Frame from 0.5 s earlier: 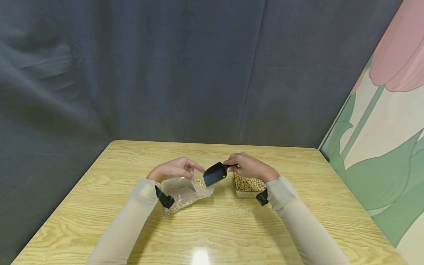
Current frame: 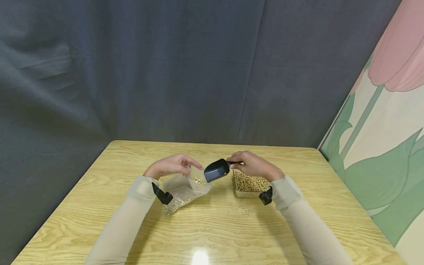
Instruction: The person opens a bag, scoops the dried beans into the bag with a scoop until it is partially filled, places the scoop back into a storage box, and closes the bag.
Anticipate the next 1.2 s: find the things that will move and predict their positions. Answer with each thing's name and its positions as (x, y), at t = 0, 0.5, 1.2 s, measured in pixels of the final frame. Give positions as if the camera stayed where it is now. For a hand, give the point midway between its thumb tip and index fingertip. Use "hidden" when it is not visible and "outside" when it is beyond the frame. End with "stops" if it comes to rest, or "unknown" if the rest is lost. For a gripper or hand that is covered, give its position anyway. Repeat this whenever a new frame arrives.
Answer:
black plastic scoop: (217, 170) (233, 167) (261, 168)
right hand: (233, 165) (249, 163) (274, 164)

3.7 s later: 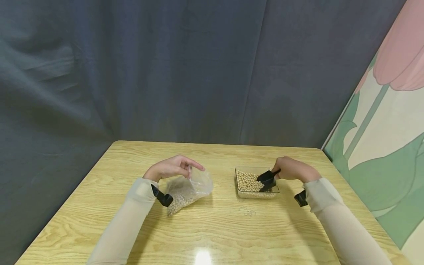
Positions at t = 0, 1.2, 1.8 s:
black plastic scoop: (267, 179) (260, 178) (258, 179)

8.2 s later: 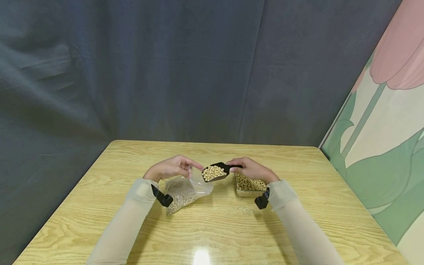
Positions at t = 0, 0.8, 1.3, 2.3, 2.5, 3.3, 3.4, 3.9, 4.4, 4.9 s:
black plastic scoop: (216, 172) (216, 171) (215, 171) (215, 171) (215, 171) (214, 169) (214, 168) (222, 164) (237, 167) (257, 167)
left hand: (202, 172) (202, 173) (201, 173) (201, 173) (202, 173) (199, 170) (198, 169) (193, 165) (191, 165) (194, 167)
right hand: (232, 167) (231, 166) (230, 165) (229, 164) (229, 164) (229, 162) (229, 161) (239, 159) (253, 162) (271, 161)

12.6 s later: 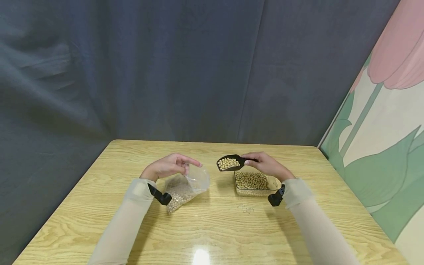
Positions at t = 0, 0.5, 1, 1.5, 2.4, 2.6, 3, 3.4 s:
black plastic scoop: (231, 163) (219, 165) (215, 167) stops
right hand: (248, 159) (235, 161) (231, 162) (230, 161) stops

